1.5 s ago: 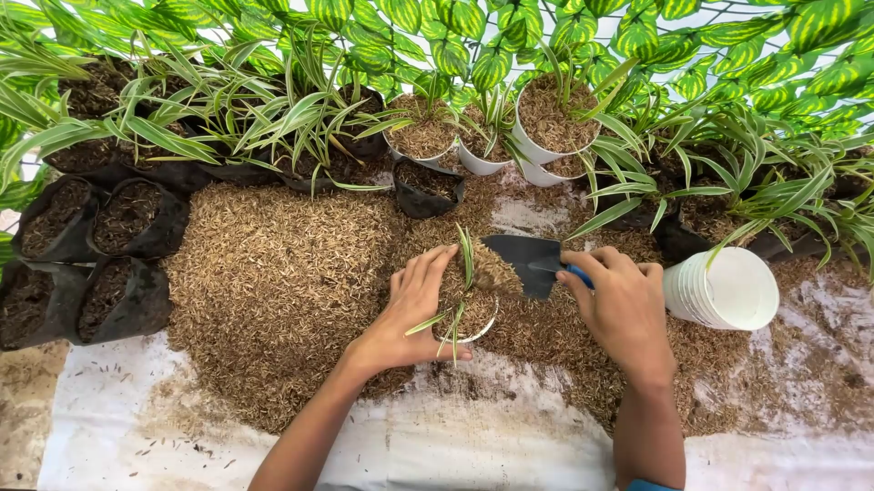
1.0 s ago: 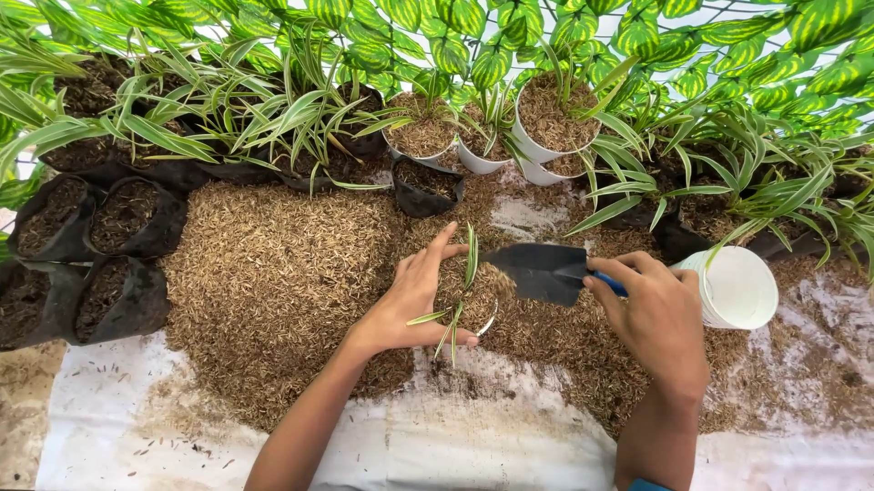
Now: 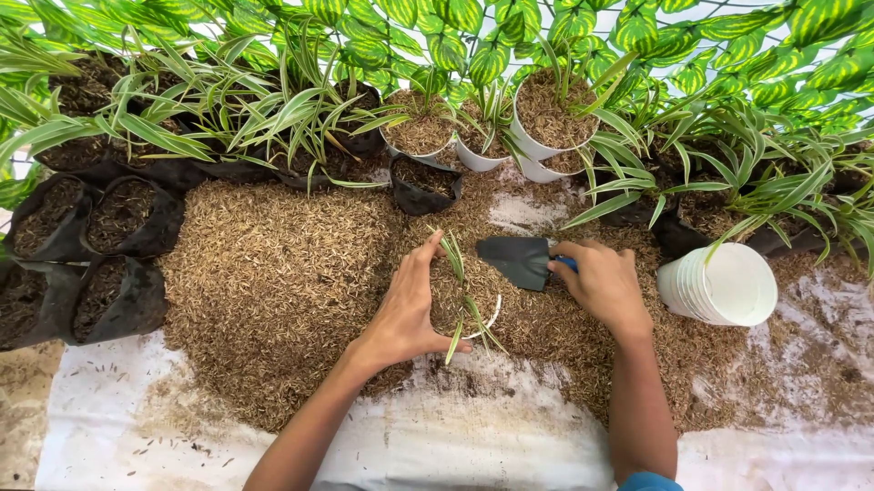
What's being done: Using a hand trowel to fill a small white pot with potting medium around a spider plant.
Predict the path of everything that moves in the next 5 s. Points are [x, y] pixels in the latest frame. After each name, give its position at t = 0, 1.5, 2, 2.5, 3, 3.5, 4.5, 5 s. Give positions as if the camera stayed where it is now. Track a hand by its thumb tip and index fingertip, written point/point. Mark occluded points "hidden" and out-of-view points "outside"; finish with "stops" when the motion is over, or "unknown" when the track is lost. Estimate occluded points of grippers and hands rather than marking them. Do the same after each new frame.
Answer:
hand trowel with blue handle: [526, 262] [525, 260] [558, 269] [538, 288] [527, 298] [531, 286] [525, 285] [513, 306]
left hand: [466, 350]/[442, 230] [451, 343]/[440, 232] [453, 341]/[442, 235] [459, 341]/[439, 235] [467, 345]/[443, 235] [474, 340]/[460, 219] [477, 328]/[455, 220] [461, 349]/[447, 218]
right hand: [552, 267]/[548, 259] [553, 265]/[548, 256] [591, 278]/[587, 262] [562, 287]/[566, 275] [551, 293]/[549, 285] [559, 283]/[559, 274] [554, 281]/[554, 271] [534, 296]/[535, 291]

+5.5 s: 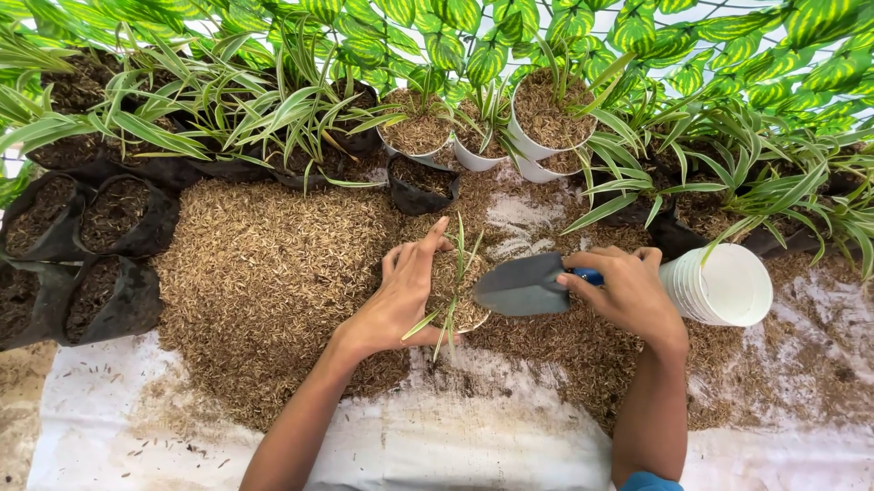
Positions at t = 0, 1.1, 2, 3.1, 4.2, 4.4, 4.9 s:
hand trowel with blue handle: [534, 284] [543, 275] [533, 290] [538, 270] [534, 271] [533, 269] [526, 266]
left hand: [462, 341]/[444, 222] [458, 337]/[445, 217] [461, 341]/[446, 218] [469, 343]/[445, 236] stops

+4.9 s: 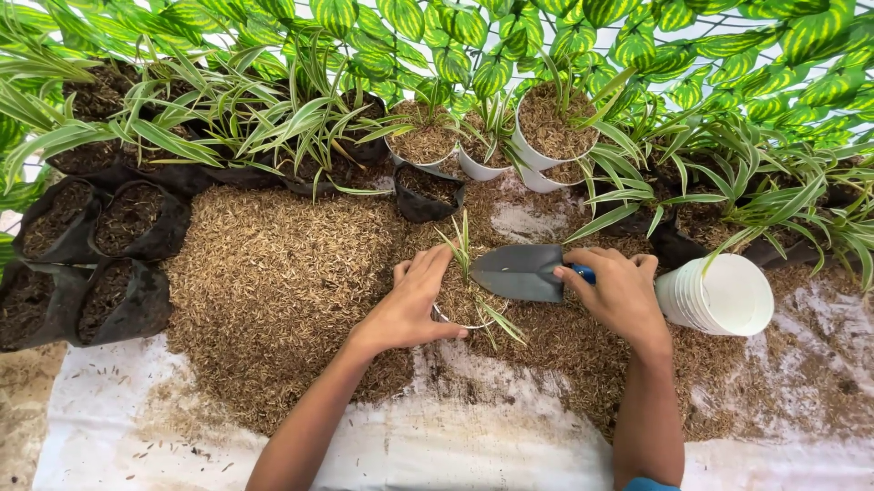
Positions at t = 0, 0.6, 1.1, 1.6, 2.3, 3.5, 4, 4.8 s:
hand trowel with blue handle: [529, 273] [531, 268] [543, 284] [536, 309] [545, 295] [557, 245] [536, 266] [521, 258]
left hand: [458, 340]/[456, 244] [452, 339]/[463, 234] [462, 338]/[466, 235] [456, 344]/[464, 236] [457, 338]/[458, 231] [460, 339]/[460, 230] [456, 336]/[459, 228] [463, 337]/[455, 220]
right hand: [559, 270]/[559, 263] [560, 265]/[561, 260] [570, 281]/[571, 276] [559, 303]/[559, 299] [571, 289]/[572, 286] [575, 249]/[585, 247] [561, 267]/[567, 260] [546, 258]/[553, 253]

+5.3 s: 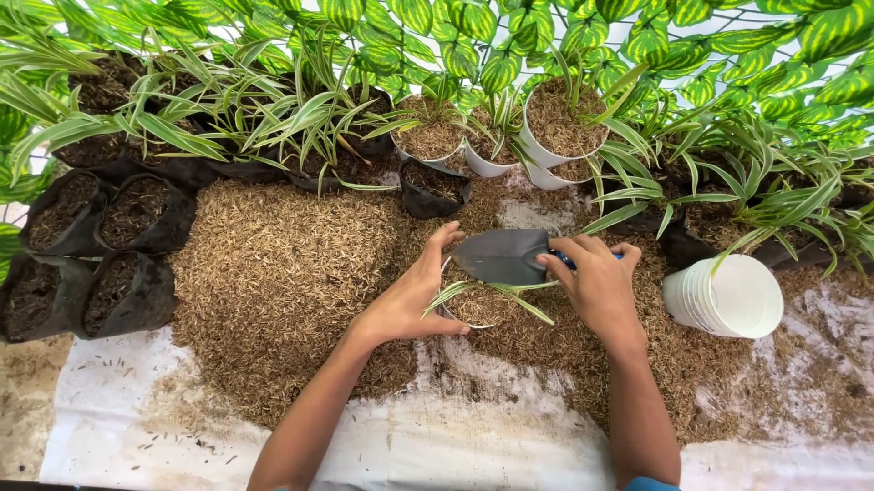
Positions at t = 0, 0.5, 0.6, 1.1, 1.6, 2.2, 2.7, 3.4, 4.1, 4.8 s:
hand trowel with blue handle: [515, 256] [574, 283] [572, 295] [536, 287] [529, 290] [532, 306] [541, 287] [597, 273] [622, 303] [596, 423]
left hand: [461, 331]/[455, 221] [464, 348]/[476, 236] [464, 344]/[479, 237] [463, 347]/[478, 241] [467, 349]/[472, 247] [461, 343]/[471, 248] [470, 349]/[471, 251] [478, 347]/[464, 256] [480, 347]/[461, 265] [480, 327]/[447, 227]
right hand: [541, 257]/[547, 249] [603, 278]/[599, 270] [601, 293]/[598, 282] [566, 285]/[567, 277] [557, 286]/[559, 279] [557, 301]/[558, 293] [570, 283]/[571, 275] [628, 293]/[639, 272] [629, 341]/[654, 326] [628, 457]/[633, 442]

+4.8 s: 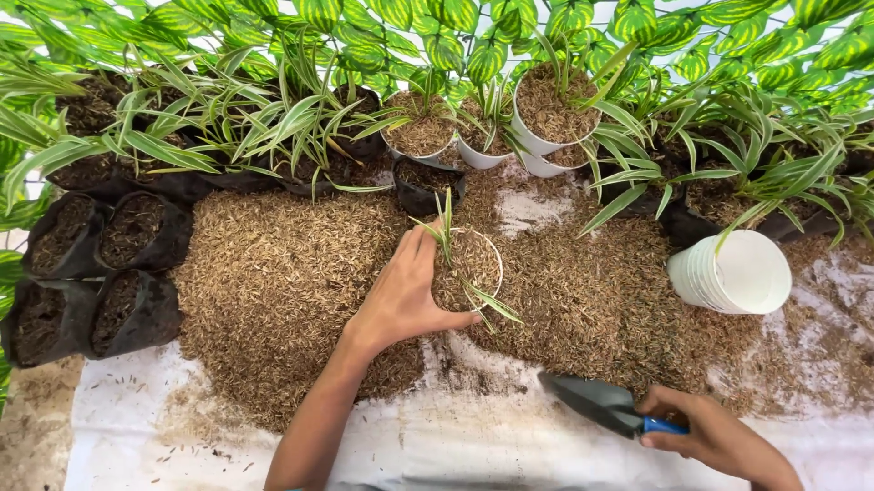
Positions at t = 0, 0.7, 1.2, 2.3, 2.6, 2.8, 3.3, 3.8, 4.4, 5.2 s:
hand trowel with blue handle: [606, 408] [527, 397] [534, 321] [482, 293] [468, 334] [464, 303] [511, 265] [500, 236] [468, 322] [531, 362]
small white pot with spider plant: [463, 270] [438, 251] [423, 244] [398, 230] [402, 231] [402, 232] [404, 232] [405, 233] [405, 233] [434, 255]
left hand: [482, 322]/[443, 224] [461, 302]/[410, 203] [450, 296]/[387, 191] [430, 273]/[349, 176] [434, 277]/[356, 177] [436, 279]/[357, 176] [431, 283]/[361, 176] [432, 285]/[363, 179] [438, 282]/[360, 174] [458, 304]/[410, 218]
right hand: [640, 440]/[644, 425] [559, 433]/[555, 424] [540, 364]/[545, 360] [477, 336]/[477, 334] [485, 381]/[486, 372] [472, 343]/[473, 338] [530, 292]/[513, 287] [514, 250]/[496, 247] [485, 372]/[485, 349] [565, 403]/[556, 386]

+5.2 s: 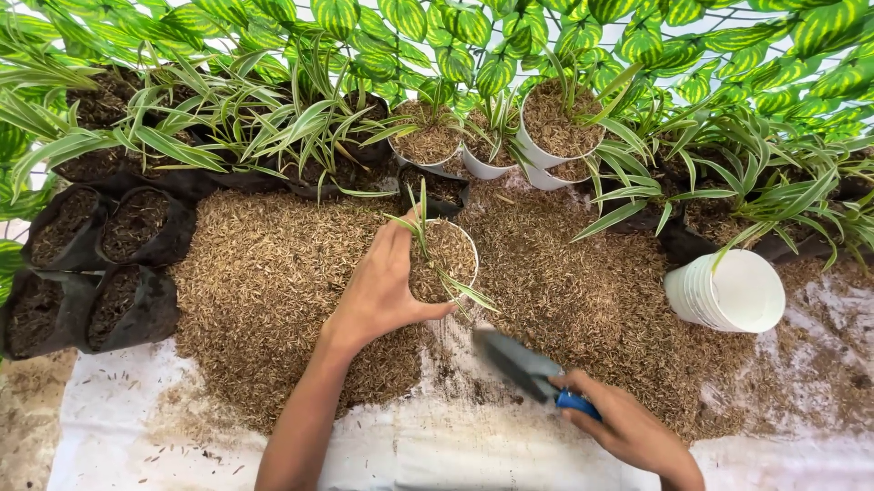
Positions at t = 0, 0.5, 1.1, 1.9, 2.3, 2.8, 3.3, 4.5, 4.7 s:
hand trowel with blue handle: [530, 372] [543, 338] [564, 313] [537, 284] [539, 285] [548, 272] [538, 285] [546, 286] [543, 304]
small white pot with spider plant: [438, 262] [464, 278] stops
left hand: [461, 311]/[416, 224] [480, 329]/[448, 239] [474, 324]/[454, 242] [467, 327]/[447, 238] [467, 327]/[447, 240] [465, 325]/[447, 240] [463, 315]/[447, 232] [480, 322]/[461, 229] [467, 326]/[459, 228]
right hand: [563, 415]/[555, 397] [559, 366]/[581, 340] [582, 329]/[613, 332] [567, 306]/[580, 301] [567, 308]/[582, 306] [578, 299]/[597, 297] [571, 308]/[586, 305] [575, 312]/[592, 309] [575, 327]/[586, 317]

